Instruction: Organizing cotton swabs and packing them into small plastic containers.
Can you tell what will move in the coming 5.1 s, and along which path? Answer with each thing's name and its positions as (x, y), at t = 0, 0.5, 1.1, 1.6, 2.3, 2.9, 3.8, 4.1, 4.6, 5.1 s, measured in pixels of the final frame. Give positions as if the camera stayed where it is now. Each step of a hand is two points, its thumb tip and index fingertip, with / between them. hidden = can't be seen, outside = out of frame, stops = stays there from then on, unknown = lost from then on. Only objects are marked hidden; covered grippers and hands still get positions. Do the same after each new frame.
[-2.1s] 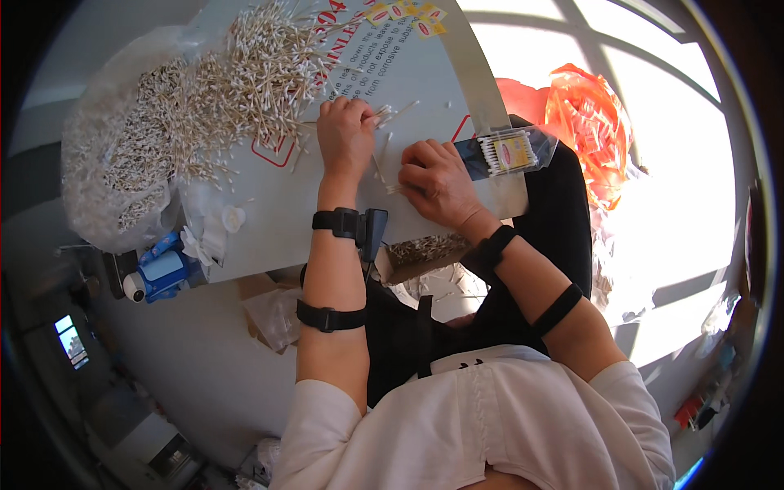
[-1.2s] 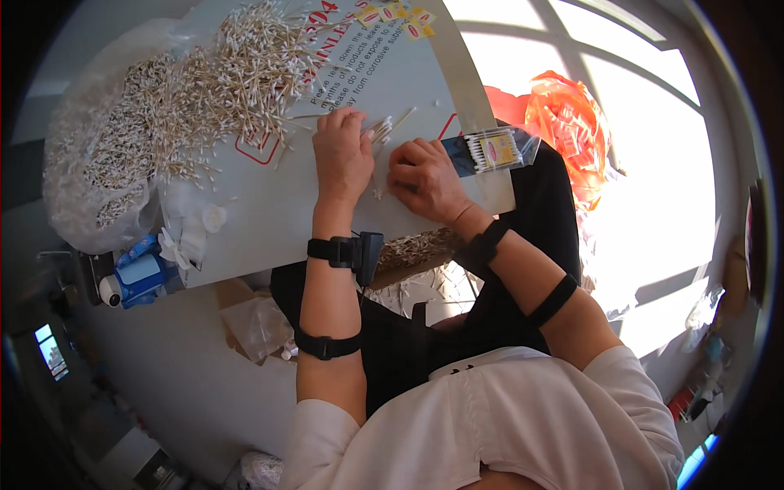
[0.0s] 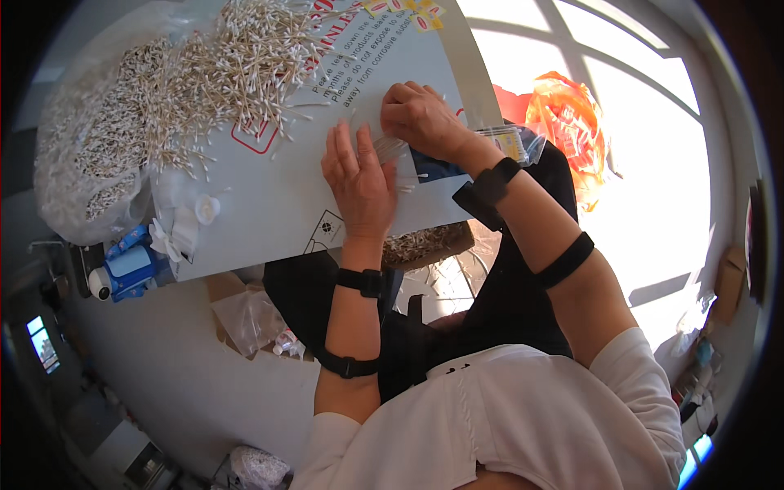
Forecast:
first bunch of cotton swabs: (390, 149) (397, 144) (400, 139) (397, 130) (383, 139) (396, 142) (406, 149) (412, 162) (412, 164) (419, 161)
left hand: (395, 159)/(370, 128) (396, 135)/(358, 110) (404, 151)/(387, 118) (405, 152)/(393, 105) (353, 133)/(333, 113) (373, 133)/(372, 128) (378, 136)/(362, 110) (379, 150)/(368, 122) (296, 122)/(301, 110) (401, 135)/(397, 132)
right hand: (390, 126)/(393, 123) (420, 118)/(414, 114) (434, 119)/(424, 104) (423, 104)/(413, 92) (419, 100)/(412, 85) (420, 131)/(415, 121) (423, 125)/(418, 104) (437, 134)/(427, 114) (448, 137)/(437, 118) (458, 133)/(445, 112)

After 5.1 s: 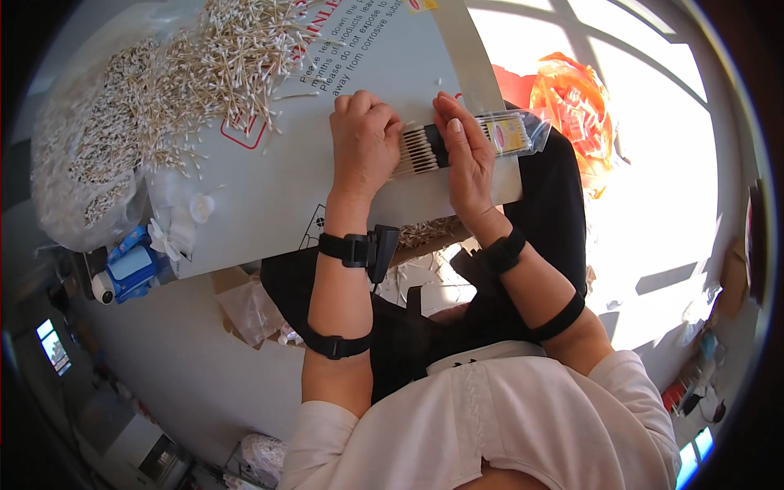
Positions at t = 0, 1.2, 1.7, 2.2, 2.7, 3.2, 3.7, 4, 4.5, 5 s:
single cotton swab: hidden hidden (396, 135) (372, 126) (370, 178) hidden hidden hidden hidden hidden
left hand: (394, 123)/(390, 120) (364, 164)/(343, 135) (371, 167)/(373, 154) (361, 157)/(358, 152) (367, 174)/(368, 171) (334, 206)/(331, 203) (284, 143)/(277, 140) (364, 123)/(366, 117) (346, 127)/(347, 103) (415, 166)/(372, 115)
right hand: (454, 119)/(440, 97) (460, 129)/(453, 122) (399, 122)/(401, 119) (389, 127)/(394, 123) (384, 187)/(391, 188) (414, 242)/(420, 239) (416, 240)/(420, 236) (439, 176)/(440, 172) (434, 106)/(422, 83) (451, 123)/(444, 112)

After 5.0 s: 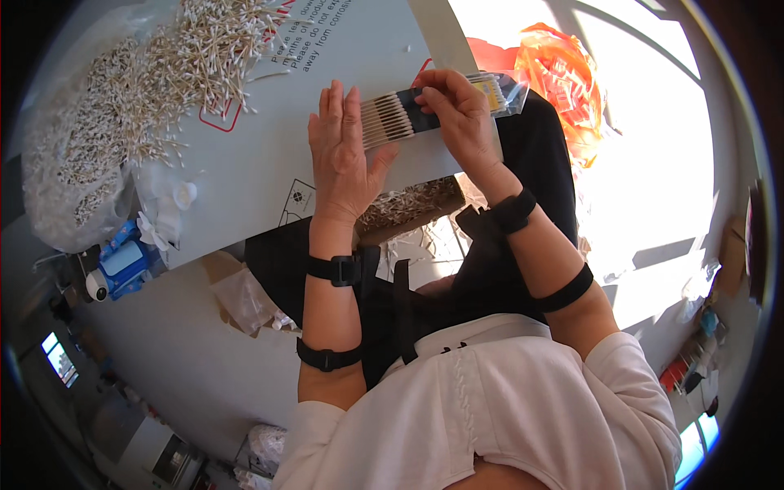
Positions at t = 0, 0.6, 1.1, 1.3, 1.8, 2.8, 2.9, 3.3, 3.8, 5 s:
first bunch of cotton swabs: (381, 120) (381, 120) (384, 121) (384, 121) (386, 121) (384, 120) (384, 120) (404, 112) (445, 102) (443, 100)
left hand: (389, 134)/(342, 86) (412, 154)/(369, 100) stops
right hand: (424, 89)/(418, 80) (415, 130)/(415, 128) (415, 127)/(413, 122) (413, 122)/(410, 115) (413, 118)/(408, 107) (414, 138)/(397, 95) (421, 130)/(412, 81) (452, 120)/(465, 67) unknown

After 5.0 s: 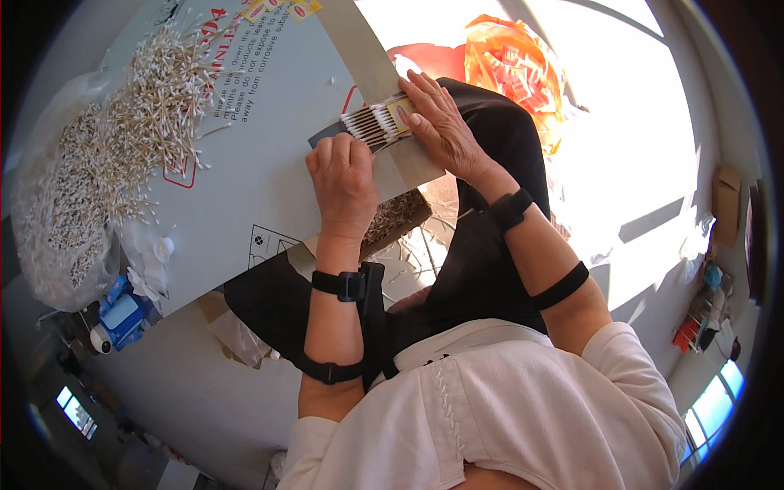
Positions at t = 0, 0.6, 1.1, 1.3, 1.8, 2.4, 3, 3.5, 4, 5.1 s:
first bunch of cotton swabs: (370, 126) (369, 126) (398, 114) hidden hidden hidden hidden hidden hidden hidden
second bunch of cotton swabs: hidden hidden hidden hidden hidden (189, 154) (252, 142) (278, 153) stops
left hand: (371, 158)/(368, 156) (354, 123)/(323, 96) (374, 104)/(354, 77) (381, 102)/(354, 76) (223, 142)/(214, 132) (208, 145)/(196, 156) (258, 159)/(249, 162) (251, 164)/(245, 148) (255, 142)/(251, 134) (265, 165)/(261, 154)

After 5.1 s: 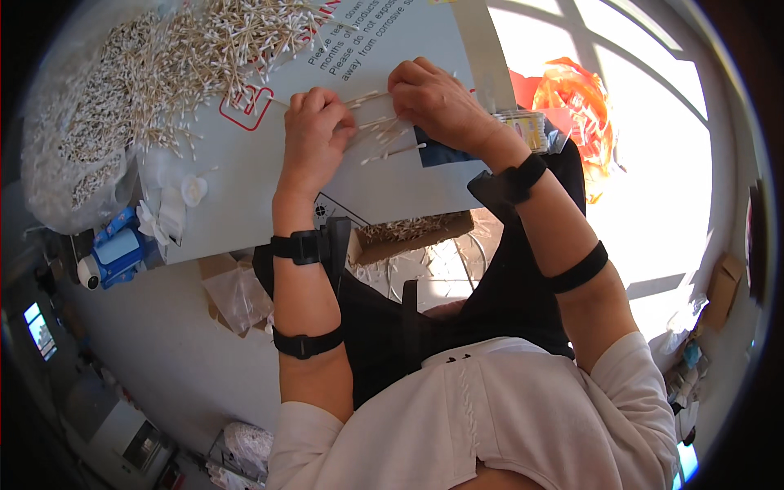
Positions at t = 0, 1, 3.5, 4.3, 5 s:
second bunch of cotton swabs: (377, 125) (385, 107) (388, 126) (408, 125) (408, 128)
left hand: (345, 132)/(346, 119) (372, 143)/(376, 135) (379, 130)/(375, 113) (381, 104)/(370, 78) (376, 111)/(377, 100)
right hand: (401, 112)/(405, 108) (412, 78)/(414, 73) (402, 103)/(405, 103) (417, 91)/(403, 72) (426, 102)/(420, 100)

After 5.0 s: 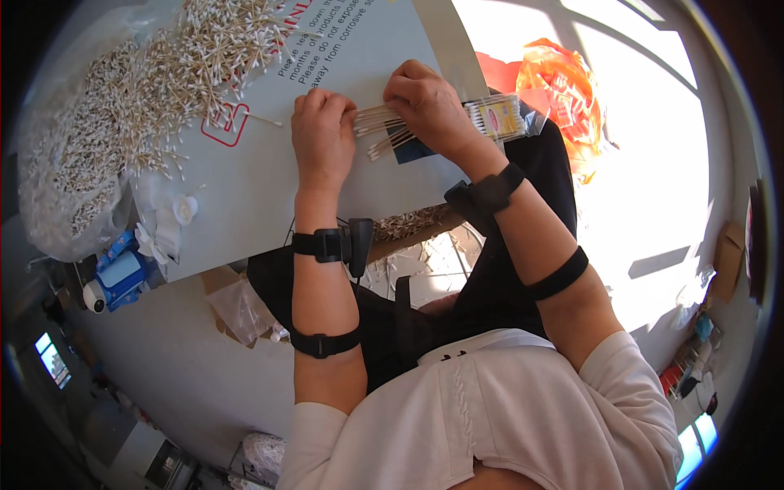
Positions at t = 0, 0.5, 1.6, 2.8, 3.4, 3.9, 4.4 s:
second bunch of cotton swabs: (382, 127) (396, 127) (388, 142) (389, 139) (388, 145) (388, 144) (396, 139)
left hand: (350, 114)/(349, 104) (371, 112)/(373, 92) (278, 113)/(269, 120) (355, 111)/(345, 88) (323, 120)/(332, 92) (354, 169)/(321, 134) (414, 179)/(380, 124)
right hand: (397, 99)/(391, 98) (413, 91)/(401, 75) (431, 109)/(416, 92) (408, 93)/(395, 72) (415, 105)/(405, 85) (445, 121)/(438, 111) (426, 152)/(426, 150)

